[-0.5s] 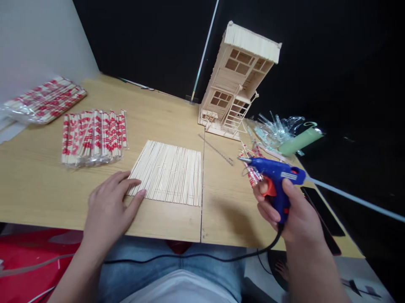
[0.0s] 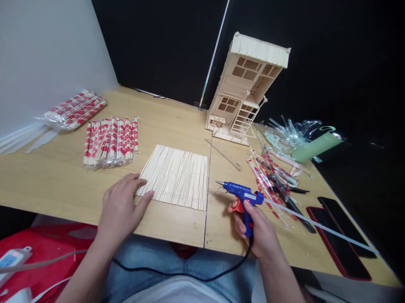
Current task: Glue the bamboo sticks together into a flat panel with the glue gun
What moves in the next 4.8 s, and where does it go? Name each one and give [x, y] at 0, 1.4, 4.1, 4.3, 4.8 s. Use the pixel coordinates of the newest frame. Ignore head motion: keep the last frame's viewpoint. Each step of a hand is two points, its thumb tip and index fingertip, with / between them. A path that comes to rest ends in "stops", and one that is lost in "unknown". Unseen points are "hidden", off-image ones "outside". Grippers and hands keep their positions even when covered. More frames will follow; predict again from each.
blue hot glue gun: [243, 198] [243, 201] [191, 165] [172, 160] [163, 160]
left hand: [151, 192]/[146, 183] [147, 190]/[142, 184] [144, 211]/[148, 211] [142, 192]/[142, 182] [148, 193]/[143, 179]
right hand: [242, 200]/[230, 208] [240, 204]/[227, 210] [187, 165]/[186, 185] [170, 159]/[175, 179] [160, 162]/[165, 178]

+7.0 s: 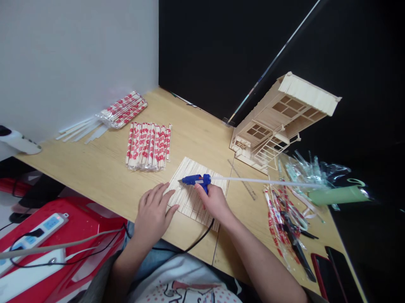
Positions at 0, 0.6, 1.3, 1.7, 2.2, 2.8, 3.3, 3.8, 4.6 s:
blue hot glue gun: [198, 181] [201, 184] [207, 186] [210, 189] [211, 192] [214, 198] [212, 198] [210, 205] [213, 206]
left hand: [177, 203]/[175, 192] [176, 203]/[175, 192] [176, 203]/[176, 192] [177, 204]/[178, 193] [203, 223]/[204, 201] [209, 214]/[202, 199] [214, 215]/[204, 197] [219, 219]/[205, 201] [222, 223]/[206, 210]
right hand: [195, 184]/[198, 197] [199, 186]/[200, 199] [204, 189]/[209, 205] [209, 191]/[208, 205] [212, 194]/[207, 204] [216, 201]/[208, 201] [221, 207]/[208, 197] [230, 233]/[232, 231] [246, 236]/[248, 256]

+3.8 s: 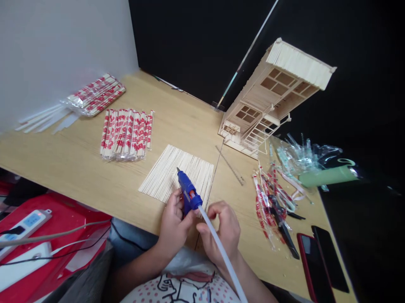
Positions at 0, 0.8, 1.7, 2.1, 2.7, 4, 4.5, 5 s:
blue hot glue gun: [189, 193] [190, 194] [202, 189] [188, 180] [186, 179] [194, 184] [198, 185] [201, 186]
left hand: [197, 207]/[185, 190] [199, 210]/[182, 198] [192, 223]/[197, 205] [150, 194]/[150, 188] [155, 197]/[159, 187] stops
right hand: [201, 221]/[206, 218] [220, 223]/[222, 242] [195, 191]/[188, 194] [183, 178]/[180, 194] [182, 176]/[183, 198] [192, 181]/[195, 203] [196, 181]/[195, 201] [199, 182]/[203, 205]

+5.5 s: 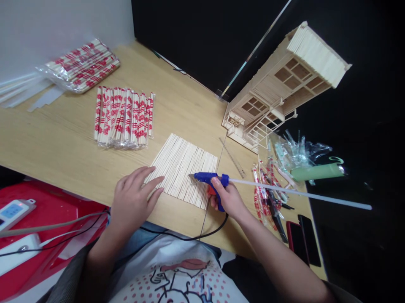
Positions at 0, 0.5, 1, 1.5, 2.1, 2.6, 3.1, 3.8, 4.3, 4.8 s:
blue hot glue gun: [213, 180] [213, 180] [219, 183] [218, 184] [223, 186] [223, 187] [226, 188] [228, 189] [228, 190] [231, 193]
right hand: [211, 177]/[208, 195] [210, 176]/[214, 197] [218, 180]/[213, 197] [215, 183]/[217, 200] [222, 184]/[217, 201] [219, 185]/[221, 201] [225, 186]/[219, 199] [224, 188]/[223, 201] [225, 190]/[225, 205] [227, 192]/[227, 208]

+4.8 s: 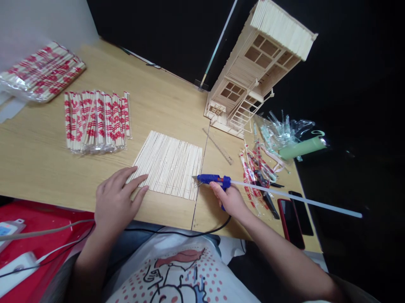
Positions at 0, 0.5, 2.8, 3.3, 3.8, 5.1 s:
blue hot glue gun: [216, 181] [216, 181] hidden [193, 177] hidden [172, 180]
left hand: [146, 186]/[146, 177] [146, 186]/[146, 177] [147, 186]/[147, 177] [144, 196]/[146, 187] [166, 200]/[168, 188] [168, 194]/[176, 206]

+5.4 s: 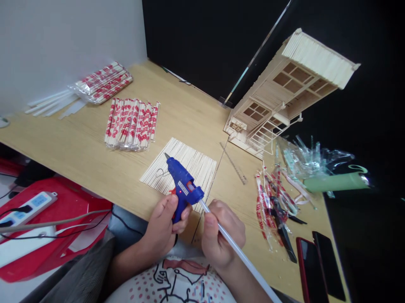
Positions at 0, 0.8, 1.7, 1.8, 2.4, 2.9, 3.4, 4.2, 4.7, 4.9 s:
blue hot glue gun: [183, 183] [188, 186] [179, 174] [177, 173] [172, 168] [173, 168] [177, 171] [180, 172] [184, 174] [186, 175]
right hand: [207, 216]/[203, 229] [184, 196]/[175, 196] [175, 178]/[172, 199] [173, 177]/[172, 197] [168, 168]/[169, 186] [169, 170]/[172, 189] [173, 173]/[177, 193] [174, 174]/[179, 192] [178, 177]/[184, 197] [180, 178]/[182, 191]

